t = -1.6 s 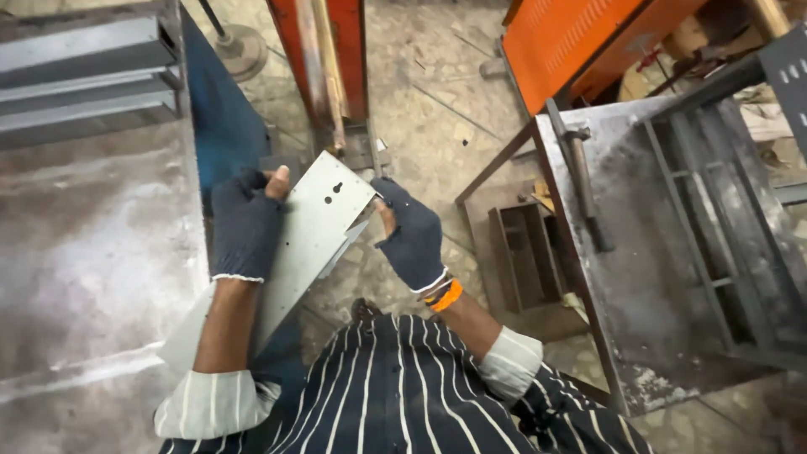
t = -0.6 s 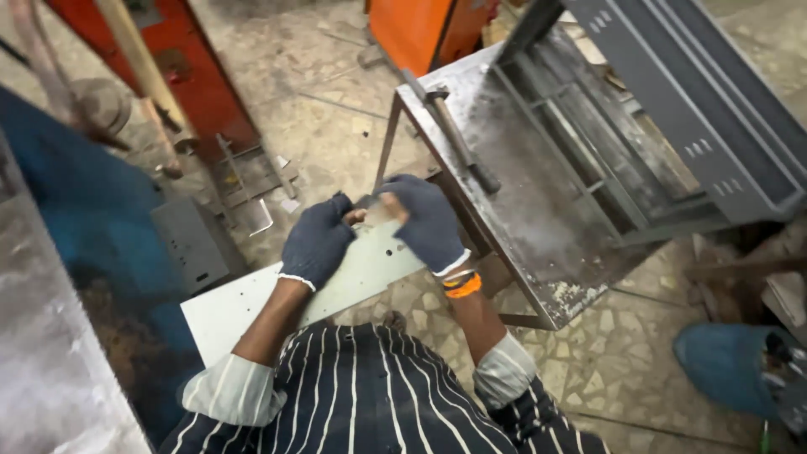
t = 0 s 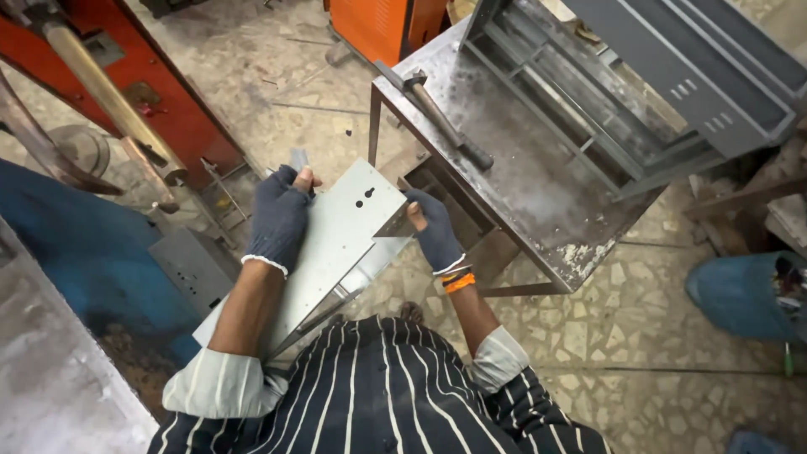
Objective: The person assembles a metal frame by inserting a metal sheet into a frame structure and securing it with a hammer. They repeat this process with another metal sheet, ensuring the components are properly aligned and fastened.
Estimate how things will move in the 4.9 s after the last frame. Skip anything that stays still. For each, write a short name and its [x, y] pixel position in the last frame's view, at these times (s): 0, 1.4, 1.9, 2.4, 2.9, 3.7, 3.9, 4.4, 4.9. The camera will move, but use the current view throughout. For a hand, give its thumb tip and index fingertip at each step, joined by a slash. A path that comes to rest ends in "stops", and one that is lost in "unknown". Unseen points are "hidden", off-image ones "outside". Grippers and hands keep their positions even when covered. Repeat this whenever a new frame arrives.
grey sheet-metal frame: [325, 259] [285, 201] [294, 230] [298, 243] [296, 244] [314, 238] [311, 238] [354, 180] [452, 109]
wooden-handled hammer: [432, 110] [403, 114] [352, 123] [409, 100] [424, 99] [432, 103] stops
small flat metal piece: [299, 159] [217, 132] [218, 164] [253, 185] [240, 184] [277, 162] [304, 147] [269, 82] [297, 50]
left hand: [308, 171]/[317, 189] [235, 135]/[241, 157] [227, 160]/[240, 184] [245, 178]/[253, 200] [250, 187]/[257, 211] [283, 166]/[287, 187] [309, 156]/[308, 174] [278, 77]/[281, 81] [319, 40]/[324, 48]
right hand: [404, 208]/[402, 197] [405, 127]/[400, 132] [360, 145]/[355, 116] [413, 118]/[410, 98] [432, 127]/[425, 103] [399, 186]/[375, 150] [384, 223]/[371, 205] [399, 207]/[416, 174] [468, 144]/[507, 121]

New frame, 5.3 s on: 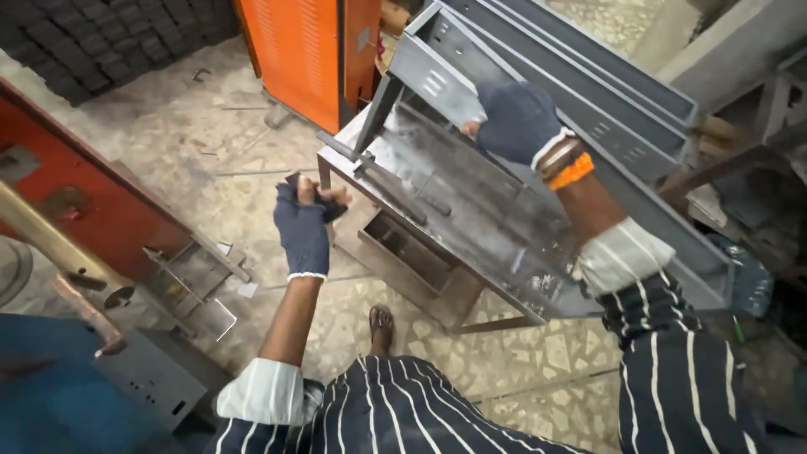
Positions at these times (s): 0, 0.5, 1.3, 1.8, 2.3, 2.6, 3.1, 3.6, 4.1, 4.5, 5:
grey sheet-metal frame: [536, 189] [533, 150] [536, 129] [519, 151] [518, 139] [519, 136] [525, 129] [521, 142] [534, 139] stops
small flat metal piece: [294, 180] [327, 183] [360, 154] [398, 152] [556, 66] [552, 67] [557, 67] [553, 80] hidden hidden hidden
left hand: [301, 180]/[311, 184] [332, 182]/[343, 193] [363, 155]/[371, 169] [401, 150]/[402, 163] [570, 63]/[559, 45] [565, 67]/[547, 59] [569, 65]/[552, 60] [555, 79]/[550, 66] [479, 163]/[471, 138] [375, 193]/[361, 196] [341, 241]/[337, 250]
right hand: [463, 129]/[486, 106] [456, 105]/[461, 82] [465, 103]/[478, 73] [460, 205]/[490, 158] [458, 202]/[482, 167] [461, 194]/[486, 157] [465, 190]/[487, 154] [463, 196]/[484, 158] [460, 178]/[479, 155] [398, 206]/[403, 184] [391, 198]/[394, 185]

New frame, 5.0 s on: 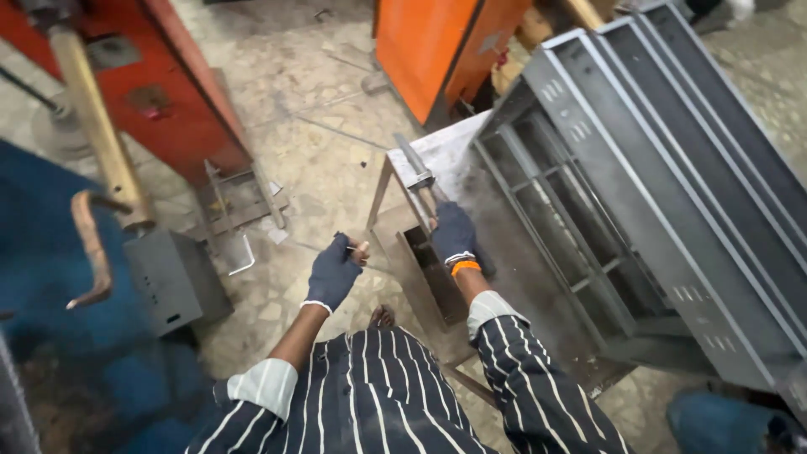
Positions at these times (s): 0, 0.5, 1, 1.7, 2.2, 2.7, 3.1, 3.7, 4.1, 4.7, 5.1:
grey sheet-metal frame: hidden outside outside outside outside outside outside outside [124, 389] [342, 291] [321, 302]
small flat metal piece: hidden [202, 324] [76, 421] [170, 313] [132, 316] [16, 366] hidden hidden hidden [276, 371] [243, 412]
left hand: [365, 246]/[359, 251] [216, 316]/[223, 318] [97, 408]/[96, 406] [175, 322]/[198, 323] [145, 322]/[167, 318] [19, 358]/[51, 352] outside [23, 434]/[23, 429] [241, 328]/[236, 320] [293, 352]/[290, 353] [254, 395]/[255, 387]
right hand: [430, 220]/[438, 208] [392, 234]/[400, 215] [273, 347]/[260, 328] [208, 336]/[193, 330] [144, 363]/[134, 343] [117, 380]/[108, 371] [134, 366]/[124, 362] [196, 355]/[183, 351] [284, 303]/[279, 294] [294, 339]/[278, 323] [252, 361]/[239, 349]

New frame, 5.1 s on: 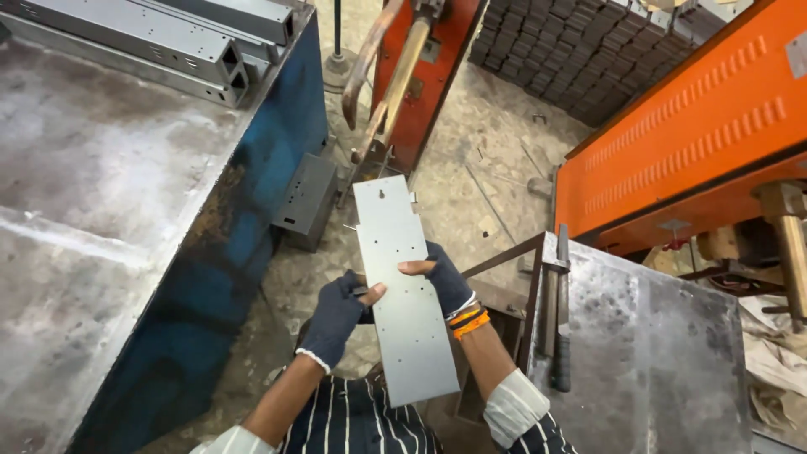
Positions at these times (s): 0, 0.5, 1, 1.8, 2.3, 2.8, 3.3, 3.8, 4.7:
grey sheet-metal frame: [406, 290] [311, 199] [281, 162] [281, 158] [256, 155] [237, 163] [363, 251] [375, 275] [374, 284]
left hand: [383, 286]/[378, 284] [349, 243]/[348, 249] [299, 201]/[303, 210] [362, 274]/[374, 263] [350, 280]/[373, 266] [312, 285]/[310, 280] [336, 304]/[348, 287] [356, 301]/[355, 289] [338, 313]/[337, 313]
right hand: [404, 266]/[393, 253] [382, 205]/[374, 197] [385, 199]/[380, 189] [331, 221]/[392, 163] [349, 224]/[387, 160] [353, 262]/[379, 193] [387, 258]/[440, 207] [369, 302]/[427, 224] [352, 291]/[396, 200]

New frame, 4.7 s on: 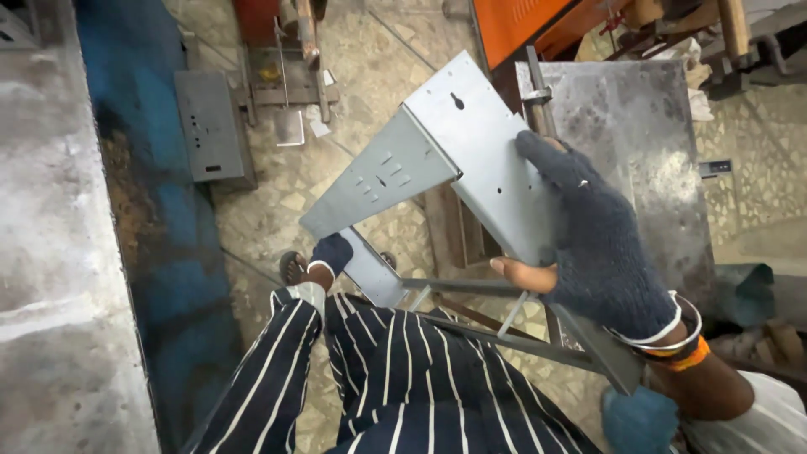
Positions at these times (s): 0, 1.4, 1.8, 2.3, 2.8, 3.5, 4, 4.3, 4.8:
grey sheet-metal frame: [460, 227] [364, 158] [355, 147] [357, 150] [359, 147] [353, 146] [359, 146] [367, 147] [376, 138]
small flat metal piece: hidden [234, 123] [263, 55] [267, 53] [277, 42] [270, 27] [262, 58] [256, 58] [254, 49]
left hand: [340, 245]/[338, 245] [226, 145]/[227, 141] [267, 59]/[271, 35] [277, 52]/[282, 34] [285, 45]/[294, 24] [290, 33]/[267, 1] [286, 55]/[287, 39] [280, 53]/[273, 30] [280, 43]/[268, 17]
right hand: [496, 260]/[525, 139] [362, 168]/[365, 71] [364, 171]/[366, 71] [362, 173]/[362, 69] [364, 172]/[367, 70] [356, 179]/[357, 76] [362, 173]/[364, 72] [363, 167]/[362, 71] [375, 170]/[375, 70]

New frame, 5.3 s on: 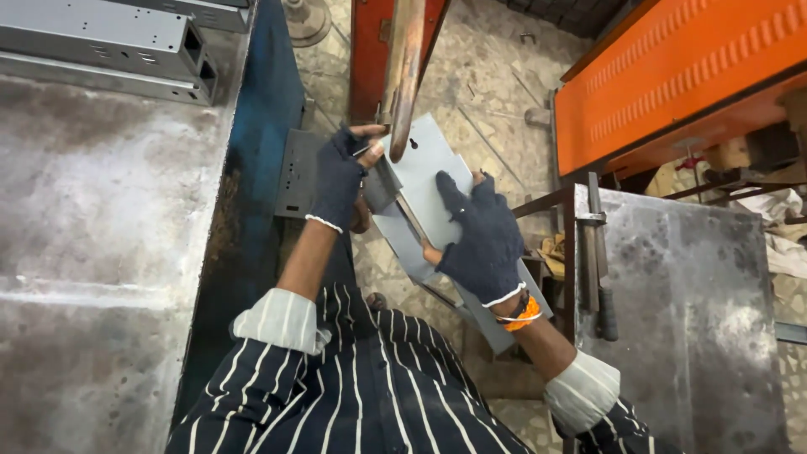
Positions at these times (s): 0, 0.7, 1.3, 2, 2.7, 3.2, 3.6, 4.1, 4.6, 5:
grey sheet-metal frame: [435, 227] [431, 229] [432, 227] [431, 225] [434, 225] [432, 229] [434, 225] [433, 236] [429, 210] [431, 210]
small flat metal piece: [362, 150] [364, 157] [366, 154] [364, 157] [385, 175] [384, 176] [384, 178] [383, 180] hidden hidden
left hand: [381, 148]/[379, 132] [382, 154]/[392, 137] [385, 150]/[393, 141] [376, 162]/[377, 125] [405, 193]/[388, 161] [402, 181]/[386, 145] [403, 185]/[385, 142] [404, 197]/[383, 153] [393, 158]/[378, 123] [391, 168]/[377, 124]

